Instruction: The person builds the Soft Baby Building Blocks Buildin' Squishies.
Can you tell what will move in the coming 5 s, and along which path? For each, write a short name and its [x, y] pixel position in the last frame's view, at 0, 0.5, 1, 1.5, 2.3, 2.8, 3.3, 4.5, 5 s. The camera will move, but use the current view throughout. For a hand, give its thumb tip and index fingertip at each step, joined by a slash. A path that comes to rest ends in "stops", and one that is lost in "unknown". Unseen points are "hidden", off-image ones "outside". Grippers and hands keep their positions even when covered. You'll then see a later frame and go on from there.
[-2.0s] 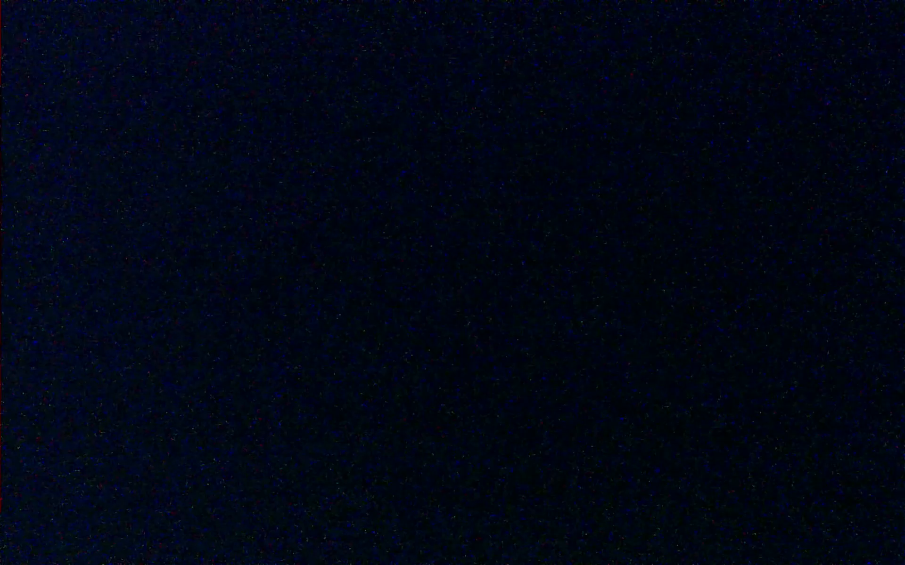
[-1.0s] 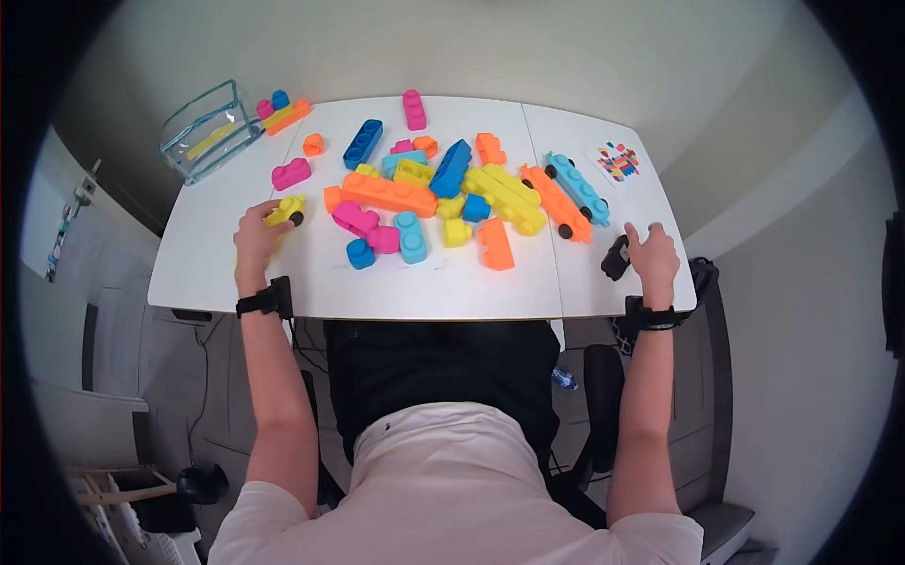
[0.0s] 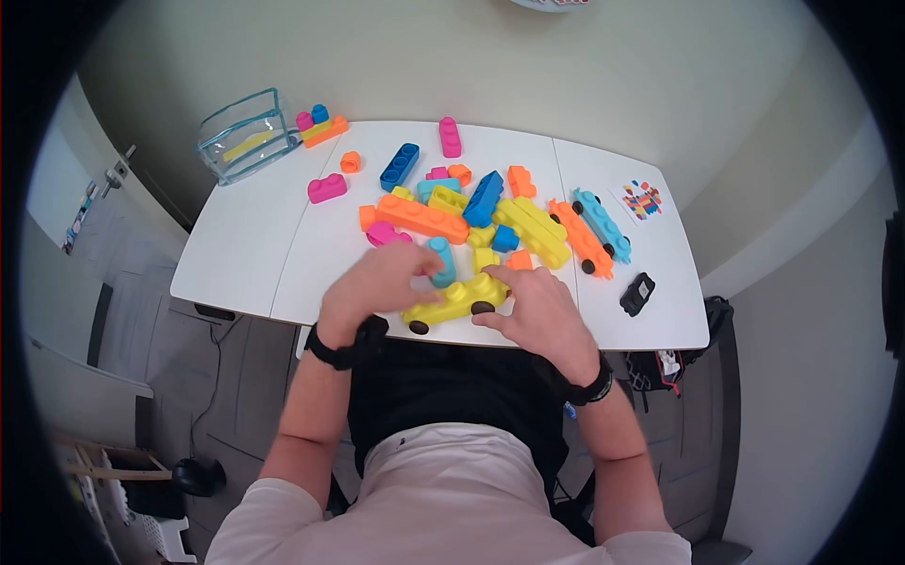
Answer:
pink two-stud block: [385, 234] [392, 241] [436, 227] [504, 235] [538, 253] stops
pink three-stud block: [450, 137] [450, 137] [450, 137] [450, 137] [458, 148] [546, 164] [457, 298] [486, 297] [486, 293]
left hand: [430, 295]/[432, 265] [385, 247]/[395, 224] [420, 237]/[421, 216] [476, 188]/[495, 165] [454, 150]/[454, 139] [532, 161]/[528, 152] [492, 250]/[504, 235] [454, 293]/[476, 261] [401, 267]/[411, 248]
right hand: [478, 318]/[491, 271] [494, 335]/[512, 294] [461, 292]/[488, 235] [499, 261]/[516, 221] [552, 245]/[572, 227] [538, 230]/[582, 180] [467, 284]/[477, 220] [505, 305]/[503, 276] [508, 305]/[503, 274]

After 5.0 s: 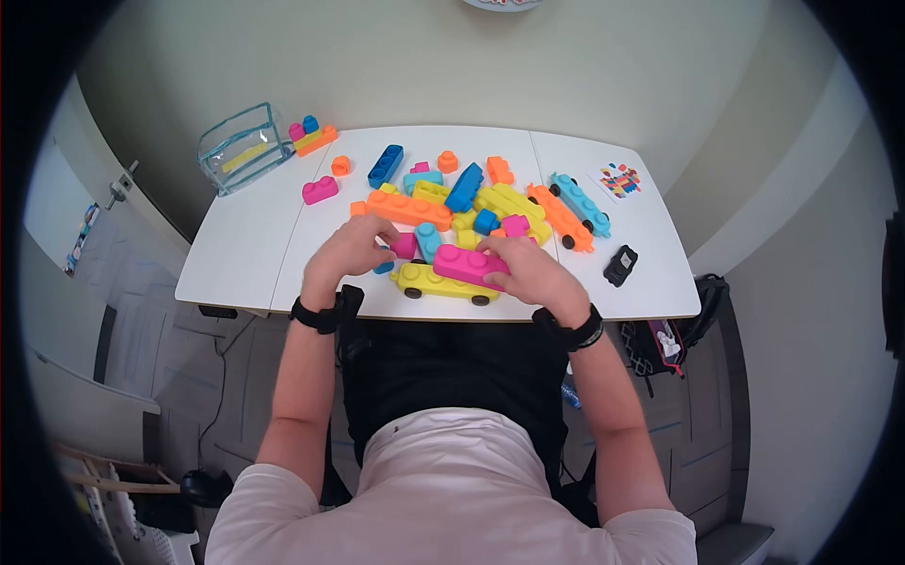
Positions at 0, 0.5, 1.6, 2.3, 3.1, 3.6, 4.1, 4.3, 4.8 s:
pink three-stud block: [470, 266] [458, 280] [453, 278] [452, 280] [457, 245] [443, 261] [441, 268] [444, 268] [454, 273]
pink single-stud block: [403, 246] [404, 242] [404, 258] [402, 262] [396, 267] [402, 270] [402, 272] [403, 272] [415, 279]
left hand: [390, 250]/[398, 232] [394, 253]/[398, 224] [398, 261]/[409, 243] [401, 265]/[404, 244] [398, 268]/[404, 253] [402, 268]/[407, 253] [405, 272]/[403, 256] [407, 277]/[404, 257] [437, 252]/[440, 229]
right hand: [490, 273]/[483, 246] [476, 281]/[467, 253] [466, 293]/[464, 251] [462, 281]/[469, 254] [462, 257]/[468, 234] [459, 276]/[464, 247] [469, 279]/[445, 250] [454, 291]/[446, 249] [461, 302]/[459, 256]

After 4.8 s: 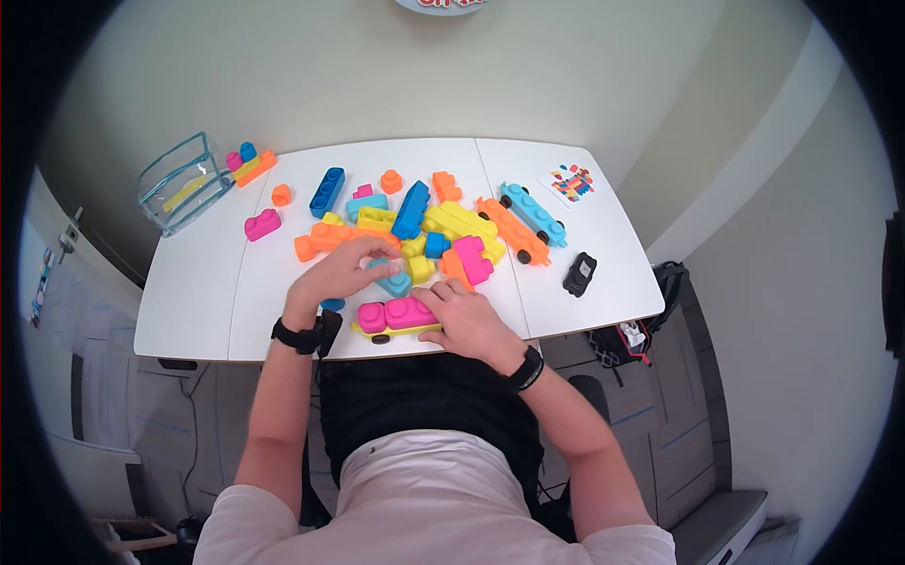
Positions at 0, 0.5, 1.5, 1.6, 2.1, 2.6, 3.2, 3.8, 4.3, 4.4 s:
yellow wheeled wagon base: [404, 329] [404, 325] [403, 320] [403, 320] [403, 320] [403, 320] [403, 320] [409, 323] [421, 325] [426, 327]
pink three-stud block: [412, 312] [412, 306] [418, 306] [418, 306] [418, 306] [418, 306] [418, 306] [414, 311] [429, 313] [433, 315]
light blue two-stud block: [392, 277] [387, 275] [424, 260] [424, 262] [423, 271] [421, 288] [424, 292] [437, 296] [449, 298] [452, 299]
left hand: [391, 288]/[392, 261] [373, 273]/[383, 251] [407, 264]/[408, 237] [405, 262]/[409, 235] [402, 272]/[407, 245] [400, 291]/[406, 265] [405, 298]/[409, 273] [354, 248]/[355, 222] [414, 277]/[430, 253] [418, 283]/[435, 256]
right hand: [423, 336]/[415, 289] [431, 322]/[417, 277] [445, 277]/[446, 245] [445, 277]/[449, 246] [443, 283]/[443, 253] [442, 296]/[436, 268] [438, 303]/[438, 275] [456, 306]/[453, 280] [468, 305]/[467, 279] [471, 306]/[469, 280]

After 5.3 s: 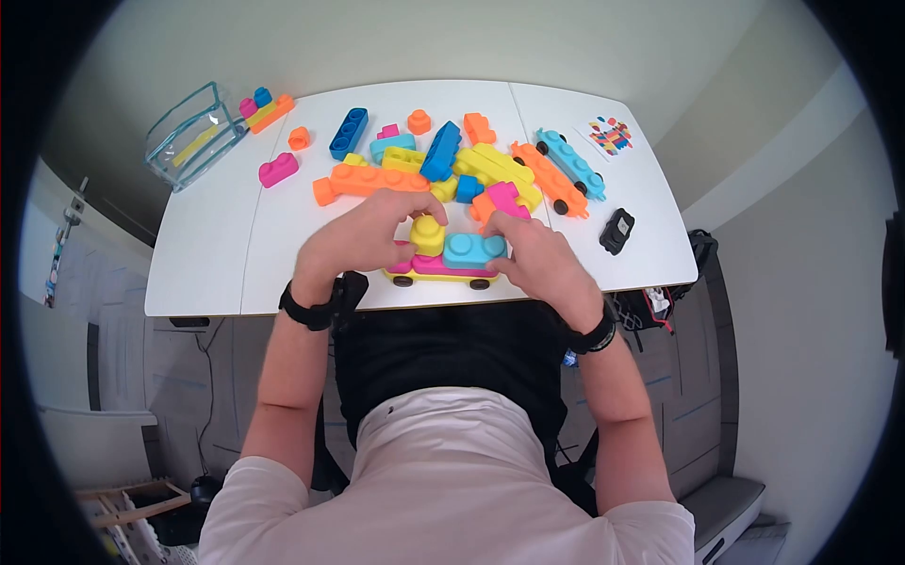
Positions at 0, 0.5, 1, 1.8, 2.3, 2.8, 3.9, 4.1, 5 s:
light blue two-stud block: [474, 250] [475, 250] [454, 251] [465, 253] stops
long orange block: [379, 181] [379, 181] [379, 181] [379, 184] [422, 164] [463, 196] [475, 186] stops
orange single-stud block: [324, 191] [324, 191] [324, 191] [323, 189] [395, 168] [484, 209] [502, 224] [487, 243] [475, 239]
orange single-stud block: [300, 137] [300, 137] [300, 137] [300, 137] [300, 137] [300, 137] [364, 140] [440, 233] [440, 238]
left hand: [410, 242]/[436, 217] [408, 257]/[434, 234] [406, 257]/[419, 229] [329, 194]/[321, 167] [398, 191]/[386, 150] [398, 150]/[386, 127] [363, 154]/[361, 129] [432, 239]/[437, 200] [440, 253]/[445, 219]
right hand: [492, 262]/[495, 233] [493, 263]/[496, 228] [517, 231]/[520, 200] [517, 238]/[524, 206] [475, 237]/[484, 165] [484, 224]/[487, 179] [502, 241]/[496, 199] [488, 255]/[475, 214] [474, 257]/[466, 218]

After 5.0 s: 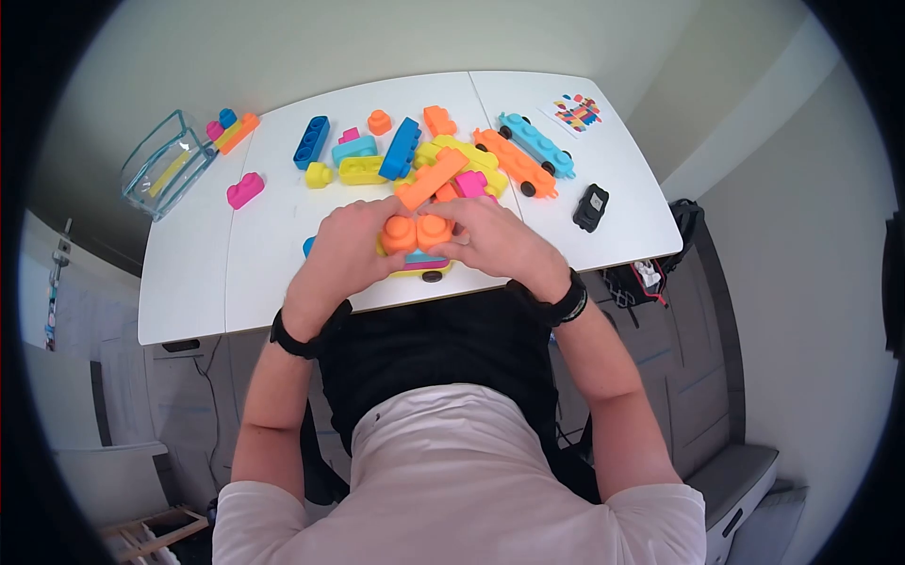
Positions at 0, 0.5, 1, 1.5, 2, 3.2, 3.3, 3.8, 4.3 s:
yellow wheeled wagon base: [409, 273] [385, 275] [381, 267] [360, 247] [332, 225] [283, 278] [272, 290] [273, 283] [276, 273]
pink three-stud block: [420, 266] [401, 267] [398, 256] [375, 233] [347, 210] [299, 267] [284, 280] [284, 273] [291, 264]
pink single-stud block: hidden hidden hidden [308, 258] [282, 251] hidden hidden hidden hidden
light blue two-stud block: [423, 257] [402, 258] [400, 240] [367, 215] [335, 191] [296, 254] [282, 267] [281, 260] [287, 253]
orange single-stud block: [434, 232] [409, 234] [392, 216] [354, 193] [315, 173] [282, 235] [274, 246] [269, 243] [280, 234]
orange single-stud block: [399, 234] [373, 236] [353, 223] [311, 208] [277, 196] [251, 240] [245, 248] [245, 242] [254, 234]
light blue wheeled wagon base: [536, 144] [529, 141] [536, 143] [538, 149] [480, 149] [396, 231] [377, 255] [364, 275] [357, 257]
left hand: [401, 250]/[402, 216] [377, 262]/[379, 223] [370, 257]/[370, 214] [342, 238]/[335, 195] [313, 221]/[300, 180] [265, 268]/[266, 225] [255, 277]/[258, 233] [251, 277]/[257, 233] [261, 267]/[265, 224]
right hand: [436, 250]/[425, 212] [531, 167]/[537, 142] [555, 166]/[562, 158] [555, 168]/[562, 160] [532, 154]/[530, 135] [440, 215]/[438, 199] [416, 241]/[416, 227] [398, 275]/[402, 259] [400, 263]/[407, 248]

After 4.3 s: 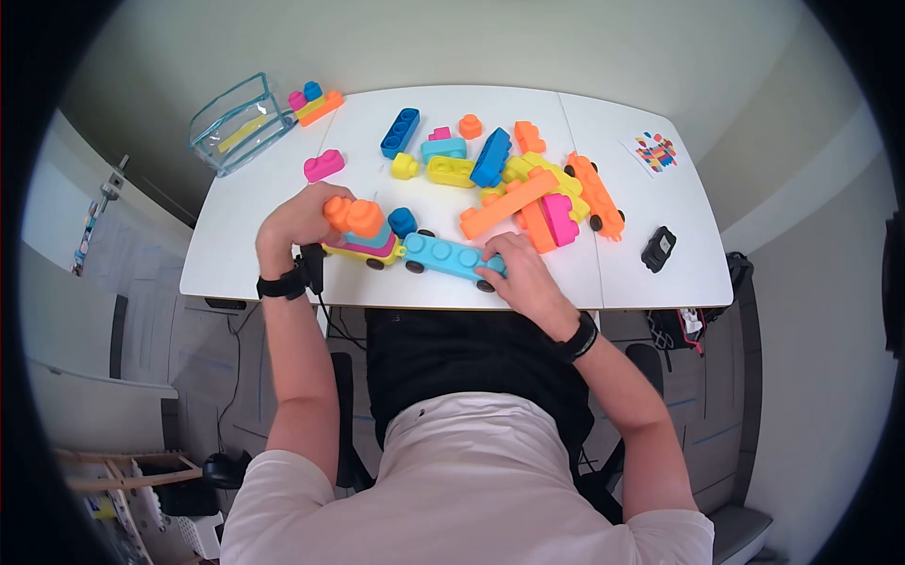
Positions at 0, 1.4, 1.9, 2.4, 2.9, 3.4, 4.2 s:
yellow wheeled wagon base: [358, 256] [349, 254] [326, 255] stops
pink three-stud block: [369, 249] [358, 247] [354, 249] stops
long orange block: [509, 203] [509, 203] [509, 203] [511, 205] [458, 214] [453, 261] [463, 261]
light blue wheeled wagon base: [450, 257] [449, 261] [446, 262] [464, 274] stops
left hand: [337, 246]/[348, 204] [327, 245]/[338, 202] [436, 220]/[427, 158] [478, 247]/[469, 206] [394, 220]/[409, 184] [413, 242]/[433, 209] [431, 259]/[434, 237]
right hand: [481, 269]/[489, 257] [482, 270]/[489, 256] [477, 276]/[480, 253] [517, 232]/[521, 210] [504, 235]/[515, 195] [491, 270]/[496, 240] [554, 213]/[559, 199]

